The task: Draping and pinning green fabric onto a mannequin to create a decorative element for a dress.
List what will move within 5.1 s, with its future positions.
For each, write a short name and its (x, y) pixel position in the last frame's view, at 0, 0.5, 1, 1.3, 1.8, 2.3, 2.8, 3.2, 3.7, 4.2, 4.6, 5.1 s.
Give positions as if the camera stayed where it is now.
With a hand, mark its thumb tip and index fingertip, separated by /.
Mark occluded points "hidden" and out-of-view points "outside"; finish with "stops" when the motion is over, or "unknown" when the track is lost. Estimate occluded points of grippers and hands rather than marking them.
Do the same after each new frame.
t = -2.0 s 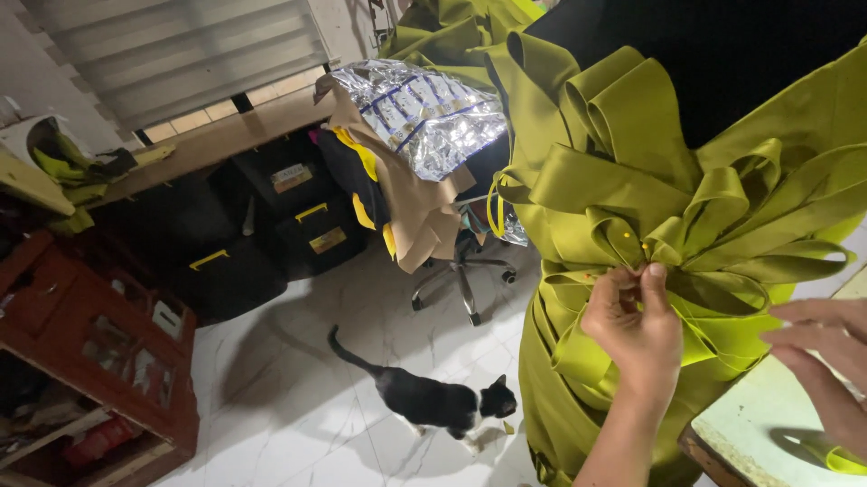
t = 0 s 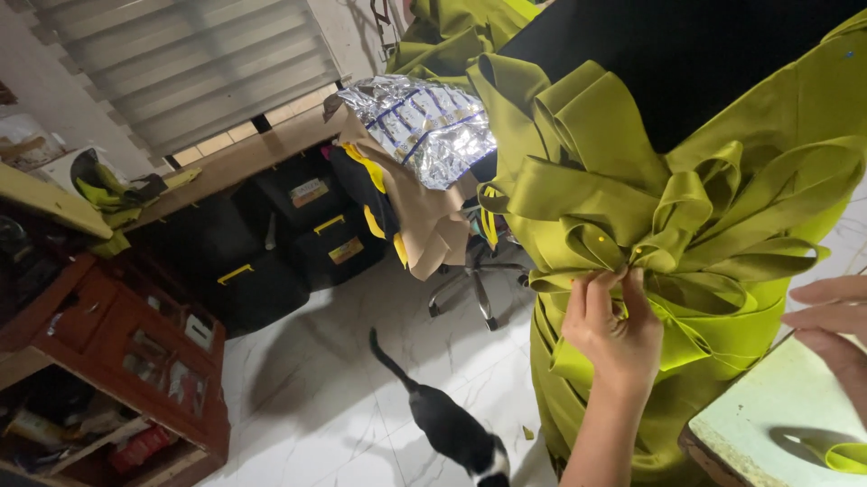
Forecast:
left hand: (629, 263)/(625, 276) (628, 262)/(622, 275) (632, 267)/(625, 273) (634, 271)/(627, 275) (616, 272)/(618, 278) (619, 284)/(621, 283) (623, 275)/(629, 278) (624, 276)/(626, 279) (622, 300)/(626, 285) (623, 279)/(631, 278) stops
right hand: (807, 326)/(792, 316) (758, 338)/(743, 327) (771, 331)/(756, 325) (774, 330)/(758, 320) (761, 332)/(752, 318) (756, 301)/(731, 294) (727, 303)/(746, 270) (762, 313)/(721, 293) (761, 309)/(717, 294) (751, 303)/(717, 294) (757, 315)/(716, 300) (748, 332)/(685, 289)

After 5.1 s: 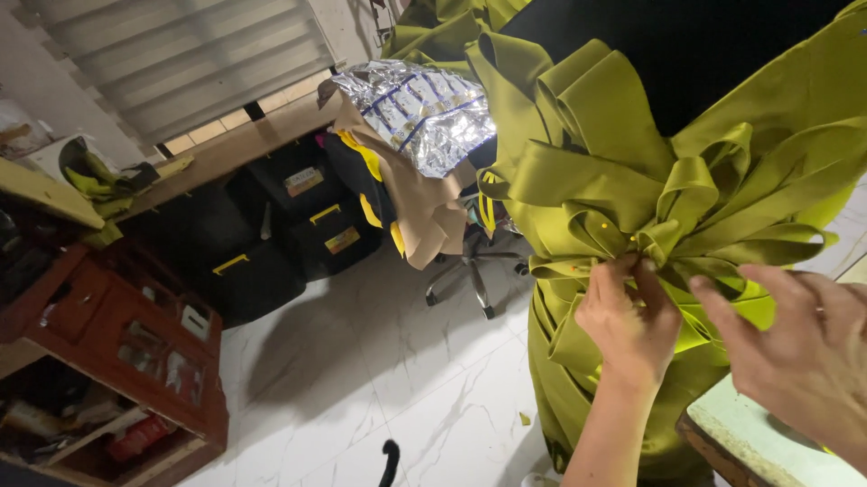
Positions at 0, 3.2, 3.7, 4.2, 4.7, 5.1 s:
green satin ribbon loop: (657, 241) (660, 245) (664, 244) (660, 246) (656, 245) (640, 250)
right hand: (763, 320)/(700, 276) (736, 303)/(660, 258) (741, 301)/(666, 257) (739, 301)/(662, 257) (740, 314)/(664, 261) (749, 303)/(697, 283)

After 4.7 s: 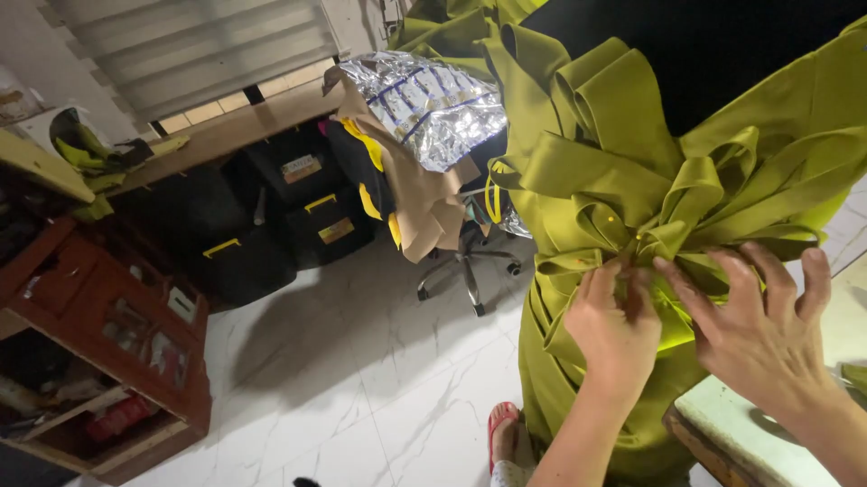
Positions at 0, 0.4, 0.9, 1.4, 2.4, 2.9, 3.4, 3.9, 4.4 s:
green satin ribbon loop: (661, 241) (646, 245) (663, 246) (662, 245) (663, 252) (663, 245) (665, 283) (740, 424) (773, 387)
left hand: (632, 277)/(628, 262) (636, 271)/(634, 271) (650, 271)/(647, 271) (641, 274)/(647, 266) (624, 292)/(632, 270) (637, 276)/(640, 263) (628, 307)/(637, 288) (676, 389)/(688, 378) (759, 410)/(757, 408)
right hand: (737, 312)/(667, 257) (748, 300)/(699, 278) (732, 298)/(705, 282) (728, 298)/(707, 283) (731, 298)/(706, 282) (731, 293)/(705, 282) (778, 312)/(736, 301) outside outside

